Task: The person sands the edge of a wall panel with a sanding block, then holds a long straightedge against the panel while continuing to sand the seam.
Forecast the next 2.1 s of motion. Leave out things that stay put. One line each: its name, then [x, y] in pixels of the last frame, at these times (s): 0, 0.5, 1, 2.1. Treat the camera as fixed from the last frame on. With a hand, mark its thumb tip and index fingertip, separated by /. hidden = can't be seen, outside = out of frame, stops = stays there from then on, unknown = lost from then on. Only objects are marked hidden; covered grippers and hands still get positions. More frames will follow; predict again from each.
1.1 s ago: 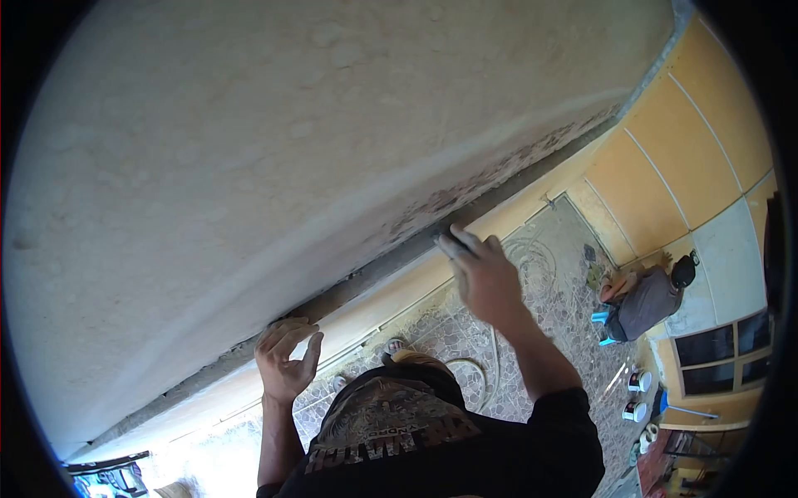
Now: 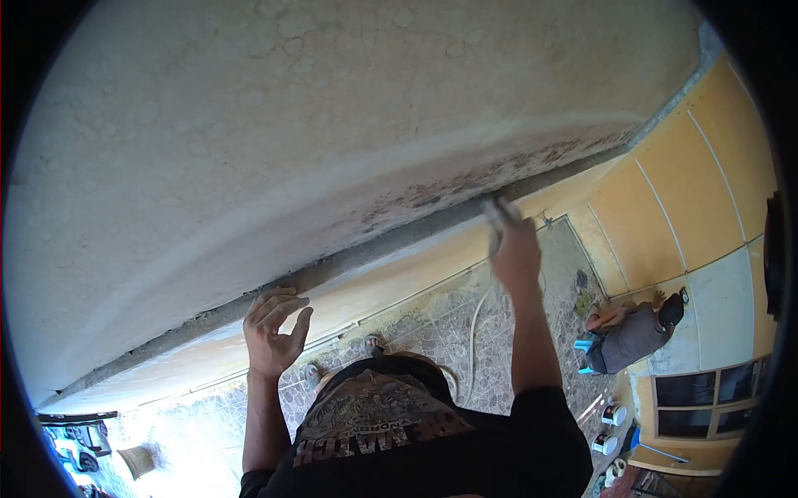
small dark sanding block: [500, 209] [502, 206] [515, 203] [527, 194]
right hand: [495, 229]/[491, 200] [499, 226]/[493, 199] [505, 218]/[502, 197] [524, 211]/[518, 187]

